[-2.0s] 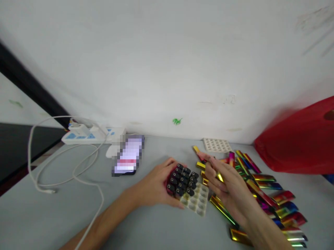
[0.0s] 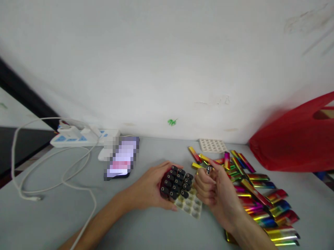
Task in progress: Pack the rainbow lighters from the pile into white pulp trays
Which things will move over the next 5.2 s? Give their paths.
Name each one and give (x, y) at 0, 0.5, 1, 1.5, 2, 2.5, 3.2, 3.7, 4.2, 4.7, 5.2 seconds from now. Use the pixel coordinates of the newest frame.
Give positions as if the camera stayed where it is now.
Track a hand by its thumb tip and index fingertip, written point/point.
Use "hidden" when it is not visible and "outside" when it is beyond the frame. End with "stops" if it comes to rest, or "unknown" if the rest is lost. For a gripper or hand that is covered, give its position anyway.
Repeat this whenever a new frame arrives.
gold and silver lighter: (208, 172) (207, 172) (204, 172) (199, 174) (182, 200) (181, 201) (181, 198) stops
red and gold lighter: (218, 161) (218, 161) (218, 161) (218, 161) (218, 161) (218, 161) (218, 161) (208, 161) (205, 166) (200, 170) (205, 166)
right hand: (205, 160)/(212, 184) (205, 161)/(212, 184) (203, 161)/(208, 184) (198, 165)/(192, 165) (180, 205)/(177, 200) (181, 206)/(176, 203) (199, 170)/(196, 168) (208, 162)/(207, 161) (201, 163)/(202, 165) (193, 167)/(191, 169) (204, 159)/(198, 163)

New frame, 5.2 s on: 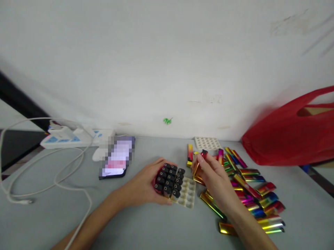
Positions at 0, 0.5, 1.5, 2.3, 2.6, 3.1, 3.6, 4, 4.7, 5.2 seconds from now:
red and gold lighter: (199, 163) (200, 162) (204, 166) (203, 169) (203, 170) (195, 170) (195, 171) (195, 177) (188, 176) (188, 176)
right hand: (198, 156)/(193, 160) (198, 154)/(194, 161) (203, 154)/(205, 176) (200, 155)/(205, 179) (198, 161)/(204, 180) (193, 160)/(188, 165) (186, 167)/(186, 174) (190, 179)/(184, 177) (199, 168)/(185, 157) (199, 163)/(185, 155)

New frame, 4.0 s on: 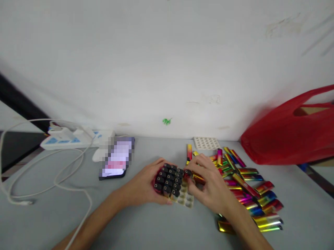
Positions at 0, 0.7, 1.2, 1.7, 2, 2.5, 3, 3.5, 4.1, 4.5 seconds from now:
red and gold lighter: (194, 177) (187, 175) stops
red and gold lighter: (189, 152) (189, 152) (189, 151) (186, 151) (196, 136) (211, 155) (207, 163) (208, 158) (206, 161) (203, 165)
left hand: (173, 207)/(178, 174) (173, 207)/(179, 172) (173, 206)/(180, 171) (173, 206)/(179, 172) (173, 207)/(179, 171) (173, 207)/(175, 159) stops
right hand: (189, 179)/(183, 177) (198, 168)/(185, 157) (198, 163)/(184, 155) (187, 149)/(186, 150) (193, 141)/(189, 137) (209, 147)/(207, 161) (201, 154)/(207, 174) (206, 148)/(206, 169) (203, 151)/(208, 173) (198, 157)/(204, 175)

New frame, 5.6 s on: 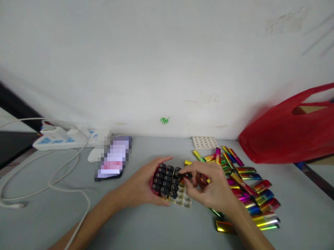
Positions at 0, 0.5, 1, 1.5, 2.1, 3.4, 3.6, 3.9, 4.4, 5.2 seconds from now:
red and gold lighter: (200, 181) (200, 181) (200, 181) (199, 163) (201, 155) (208, 160) (205, 162) (205, 161) (202, 161) (201, 162)
right hand: (186, 182)/(180, 177) (201, 161)/(197, 161) (195, 173)/(197, 173) (195, 159)/(201, 164) (201, 153)/(199, 154) (205, 150)/(213, 170) (202, 154)/(210, 171) (201, 153)/(209, 170) (201, 150)/(203, 170) (200, 152)/(204, 171)

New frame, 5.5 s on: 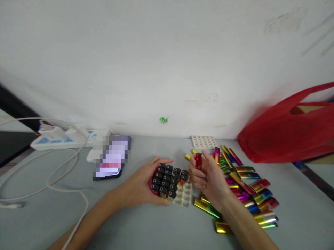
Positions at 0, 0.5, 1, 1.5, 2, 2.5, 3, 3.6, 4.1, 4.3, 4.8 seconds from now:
white pulp tray with lighters: (172, 185) (172, 181) (171, 177) stops
gold and silver lighter: (172, 196) (173, 191) (172, 187) stops
red and gold lighter: (184, 172) (184, 168) (183, 165) stops
red and gold lighter: (183, 178) (183, 174) (182, 169) stops
red and gold lighter: (198, 162) (195, 166) (183, 177) (182, 176) stops
red and gold lighter: (201, 185) (201, 185) (201, 185) (201, 185) (201, 185) (198, 177) (205, 143) (198, 156) (201, 161) stops
left hand: (170, 206)/(174, 163) (170, 201)/(174, 160) stops
right hand: (198, 149)/(194, 165) (194, 155)/(188, 157) (177, 181)/(174, 175) (180, 180)/(183, 176) (194, 156)/(194, 162) (193, 174)/(197, 177) (208, 144)/(206, 147) (195, 158)/(192, 159) (199, 150)/(202, 170) (198, 153)/(204, 171) (198, 151)/(200, 170)

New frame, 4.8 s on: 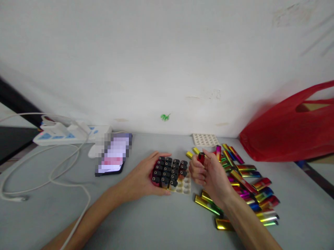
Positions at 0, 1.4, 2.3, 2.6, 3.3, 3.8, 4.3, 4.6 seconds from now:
red and gold lighter: (201, 160) (197, 160) (185, 175) (185, 177) (182, 177) stops
red and gold lighter: (206, 172) (206, 172) (206, 172) (206, 172) (206, 172) (208, 171) (200, 163) (202, 164)
right hand: (199, 149)/(202, 167) (198, 148)/(190, 152) (182, 182)/(177, 173) (182, 181)/(181, 179) (210, 152)/(211, 156) (204, 160)/(214, 171) (199, 149)/(198, 160) (195, 148)/(193, 161)

